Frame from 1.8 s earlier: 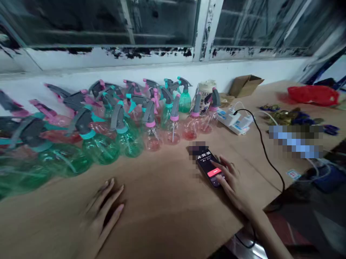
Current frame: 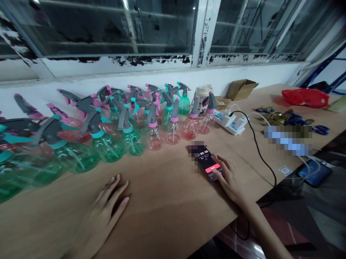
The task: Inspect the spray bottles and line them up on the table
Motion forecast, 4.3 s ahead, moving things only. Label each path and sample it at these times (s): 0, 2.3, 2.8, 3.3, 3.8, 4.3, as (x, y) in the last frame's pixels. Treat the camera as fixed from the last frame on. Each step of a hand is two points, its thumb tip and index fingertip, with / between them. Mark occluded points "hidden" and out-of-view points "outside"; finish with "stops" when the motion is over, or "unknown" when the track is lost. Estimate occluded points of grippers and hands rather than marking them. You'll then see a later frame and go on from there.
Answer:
green spray bottle with grey and teal trigger: hidden outside (162, 198) (162, 217) (147, 204) (146, 204)
left hand: (123, 199)/(128, 183) (58, 246)/(39, 224) (170, 201)/(156, 178) (162, 225)/(155, 198) (111, 193)/(110, 180) (108, 192)/(110, 183)
right hand: (213, 171)/(211, 159) (170, 212)/(167, 187) (149, 207)/(172, 156) (149, 190)/(156, 173) (142, 183)/(144, 182) unknown

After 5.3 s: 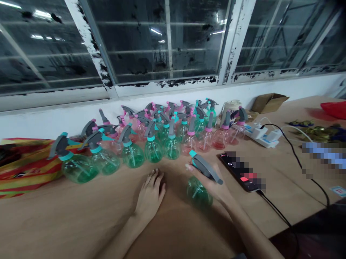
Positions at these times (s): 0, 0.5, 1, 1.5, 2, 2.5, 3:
left hand: (162, 184)/(164, 175) (162, 184)/(164, 175) (162, 184)/(164, 175) (163, 184)/(163, 175) (163, 184)/(164, 175) (163, 184)/(164, 175) (169, 192)/(168, 177)
right hand: (190, 168)/(191, 173) (191, 171)/(189, 170) (190, 172)/(188, 171) (189, 173)/(188, 170) (190, 174)/(188, 171) (190, 173)/(187, 172) (188, 179)/(185, 166)

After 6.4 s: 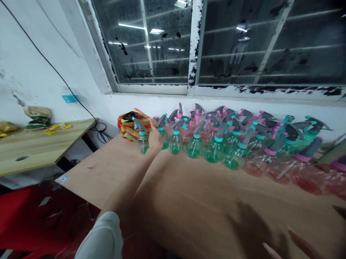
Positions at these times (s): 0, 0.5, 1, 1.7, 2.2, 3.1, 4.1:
green spray bottle with grey and teal trigger: (164, 138) (165, 147) (182, 190) (277, 239) (272, 226) (264, 206) (263, 207)
left hand: (164, 134)/(154, 122) (167, 139)/(160, 137) (188, 180)/(177, 176) outside/(253, 205) (239, 244)/(237, 191) (239, 239)/(237, 194) (238, 237)/(239, 196)

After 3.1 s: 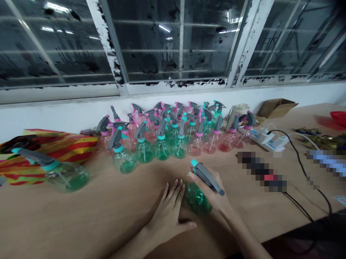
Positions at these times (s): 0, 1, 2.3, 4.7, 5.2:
green spray bottle with grey and teal trigger: (198, 195) (198, 198) (197, 198) (96, 173) (97, 168)
right hand: (192, 176)/(192, 178) (191, 180)/(190, 181) (191, 184)/(187, 172) (89, 179)/(100, 163) (116, 161)/(128, 158)

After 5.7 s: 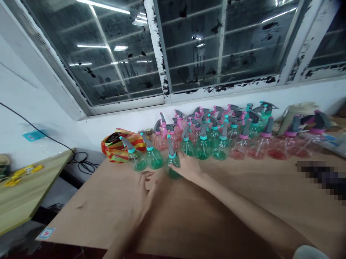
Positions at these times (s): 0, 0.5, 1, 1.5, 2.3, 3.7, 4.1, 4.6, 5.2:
green spray bottle with grey and teal trigger: (174, 165) (234, 192) (268, 201) (277, 198) (278, 199) (279, 204) stops
left hand: (156, 178)/(152, 173) (247, 210)/(235, 177) (273, 220)/(261, 182) (220, 173)/(219, 166) stops
right hand: (172, 164)/(176, 155) (244, 196)/(238, 177) (274, 174)/(269, 170) (273, 172)/(271, 175) (273, 177)/(267, 167) (273, 182)/(265, 171) (273, 181)/(264, 171) (275, 181)/(267, 174) (273, 181)/(264, 172)

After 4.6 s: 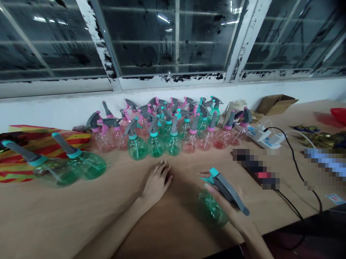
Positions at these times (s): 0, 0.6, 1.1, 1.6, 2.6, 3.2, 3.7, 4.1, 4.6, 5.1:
green spray bottle with grey and teal trigger: (55, 171) (55, 171) (55, 171) (55, 171) (55, 171) (55, 171) (51, 181) (60, 173) (57, 171) (57, 171)
green spray bottle with grey and teal trigger: (212, 206) (211, 206) (205, 212) (187, 216) (119, 167) (115, 161) stops
left hand: (171, 175)/(170, 167) (171, 175)/(171, 167) (173, 178)/(175, 173) (188, 236)/(179, 198) (123, 172)/(109, 165) (111, 166)/(100, 158) (85, 178)/(43, 181) (90, 171)/(59, 169) (117, 169)/(93, 159) (129, 164)/(116, 151)
right hand: (207, 186)/(203, 178) (206, 186)/(201, 175) (196, 194)/(192, 181) (179, 201)/(180, 194) (156, 236)/(163, 209) (158, 236)/(163, 215) (159, 236)/(164, 216) (159, 235)/(164, 216) (159, 234)/(162, 215) (160, 230)/(161, 215)

